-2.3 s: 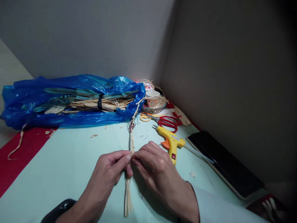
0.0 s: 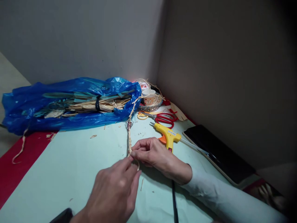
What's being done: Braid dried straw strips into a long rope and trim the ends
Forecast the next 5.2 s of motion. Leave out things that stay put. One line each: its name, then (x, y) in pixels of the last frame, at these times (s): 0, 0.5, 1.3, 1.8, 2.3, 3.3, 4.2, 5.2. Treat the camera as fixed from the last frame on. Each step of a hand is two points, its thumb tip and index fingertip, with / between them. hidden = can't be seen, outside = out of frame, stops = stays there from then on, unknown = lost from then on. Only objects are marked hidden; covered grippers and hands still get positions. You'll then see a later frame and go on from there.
left hand: (133, 171)/(137, 172) (138, 153)/(133, 154) (134, 154)/(130, 160) (134, 157)/(130, 163) (133, 158)/(132, 163) (131, 165)/(134, 171) (134, 155)/(132, 158) (132, 156)/(130, 165)
right hand: (131, 154)/(131, 159) (133, 155)/(131, 159) (139, 155)/(138, 162) (135, 169)/(134, 174) (134, 152)/(131, 154) (134, 158)/(142, 167) (133, 158)/(131, 168) (136, 159)/(136, 168)

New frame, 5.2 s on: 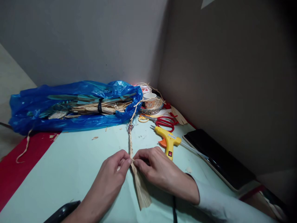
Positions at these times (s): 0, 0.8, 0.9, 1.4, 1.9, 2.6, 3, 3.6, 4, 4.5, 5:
left hand: (133, 159)/(131, 167) (135, 161)/(130, 172) (134, 161)/(129, 171) (132, 159)/(129, 174) (133, 181)/(138, 177) (135, 158)/(134, 165) (135, 162)/(127, 176) (134, 160)/(129, 171) (133, 159)/(129, 172) (132, 158)/(124, 173) (133, 157)/(126, 169)
right hand: (137, 161)/(137, 170) (129, 182)/(129, 178) (132, 162)/(132, 165) (132, 159)/(134, 165) (132, 162)/(132, 169) (130, 162)/(130, 166) (136, 163)/(136, 172) (132, 178)/(131, 181) (130, 164)/(132, 172) (133, 175)/(134, 183) (131, 176)/(140, 181)

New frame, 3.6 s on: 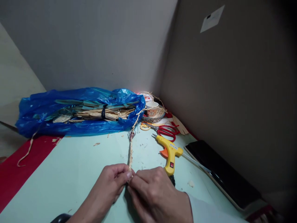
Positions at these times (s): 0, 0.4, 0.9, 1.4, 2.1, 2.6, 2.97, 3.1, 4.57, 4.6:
braided straw rope: (130, 155) (129, 155) (129, 156) (130, 153) (131, 144) (131, 146) (132, 148) (132, 148) (129, 152) (129, 152)
wide dried husk leaf: (181, 126) (181, 126) (181, 126) (181, 126) (181, 126) (177, 120) (176, 121) (183, 115) (141, 169) (141, 169)
left hand: (136, 170)/(130, 181) (134, 168)/(130, 183) (134, 167)/(125, 183) (135, 167)/(127, 179) (137, 157)/(129, 166) unknown
right hand: (133, 189)/(132, 192) (132, 174)/(133, 183) (134, 185)/(135, 195) (132, 187)/(141, 193) (133, 172)/(137, 182) (176, 127)/(178, 124) (178, 126)/(180, 124) (182, 123)/(182, 123) (133, 177)/(141, 181) (133, 179)/(140, 182)

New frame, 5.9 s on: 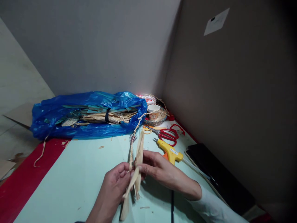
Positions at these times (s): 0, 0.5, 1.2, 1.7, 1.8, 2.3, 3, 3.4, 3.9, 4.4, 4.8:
wide dried husk leaf: (139, 162) (141, 162) (142, 166) (140, 168) (141, 167) (142, 164) (144, 168) (141, 178) (141, 181) (142, 184) (142, 185)
thin husk sliver: (131, 183) (155, 152) (142, 208) (133, 210) (137, 157) hidden hidden hidden hidden hidden hidden
right hand: (135, 170)/(134, 170) (139, 169)/(140, 165) (139, 161)/(142, 161) (144, 159)/(139, 163) (149, 146)/(146, 151) (237, 135)/(210, 112) (140, 164)/(144, 166) (139, 172)/(145, 171) (139, 174)/(146, 172) (139, 176)/(144, 174) (138, 177)/(144, 175)

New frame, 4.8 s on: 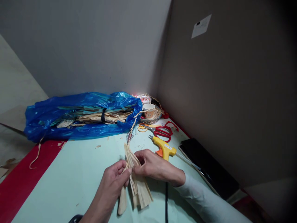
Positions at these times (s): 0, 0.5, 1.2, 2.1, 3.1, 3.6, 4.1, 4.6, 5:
braided straw rope: (126, 155) (125, 149) (130, 148) (129, 154) (127, 153) (128, 153) (128, 156) (128, 157) (131, 155)
wide dried husk leaf: (138, 178) (135, 181) (175, 139) stops
narrow pointed husk strip: hidden (128, 177) (135, 179) (149, 176) (150, 184) (148, 187) hidden hidden hidden
left hand: (134, 168)/(128, 175) (133, 167)/(127, 175) (138, 168)/(132, 177) (134, 165)/(135, 164) (133, 166)/(129, 165) (131, 166)/(129, 172) (130, 173)/(128, 172) (134, 198)/(142, 191) (131, 166)/(132, 166)
right hand: (134, 171)/(140, 169) (135, 173)/(136, 171) (145, 144)/(143, 147) (138, 157)/(140, 159) (130, 171)/(133, 175) (131, 170)/(133, 176) (131, 170)/(131, 177) (128, 171)/(131, 178) (131, 169)/(132, 174)

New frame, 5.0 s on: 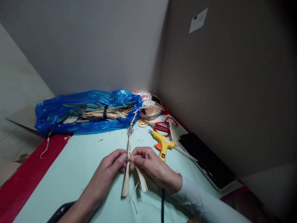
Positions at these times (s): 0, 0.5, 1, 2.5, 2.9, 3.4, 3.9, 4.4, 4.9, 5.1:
left hand: (129, 155)/(131, 156) (132, 162)/(130, 165) (130, 162)/(124, 171) (130, 175)/(135, 177) (126, 164)/(127, 166) (129, 160)/(129, 162) (130, 165)/(126, 172) (130, 164)/(127, 167) (128, 164)/(125, 161) (128, 163)/(124, 162)
right hand: (129, 158)/(130, 163) (132, 163)/(132, 171) (134, 168)/(134, 173) (130, 163)/(135, 174) (128, 162)/(126, 174) (133, 166)/(131, 176) (129, 183)/(129, 187) (124, 189)/(127, 186) (127, 169)/(128, 175) (128, 164)/(128, 172)

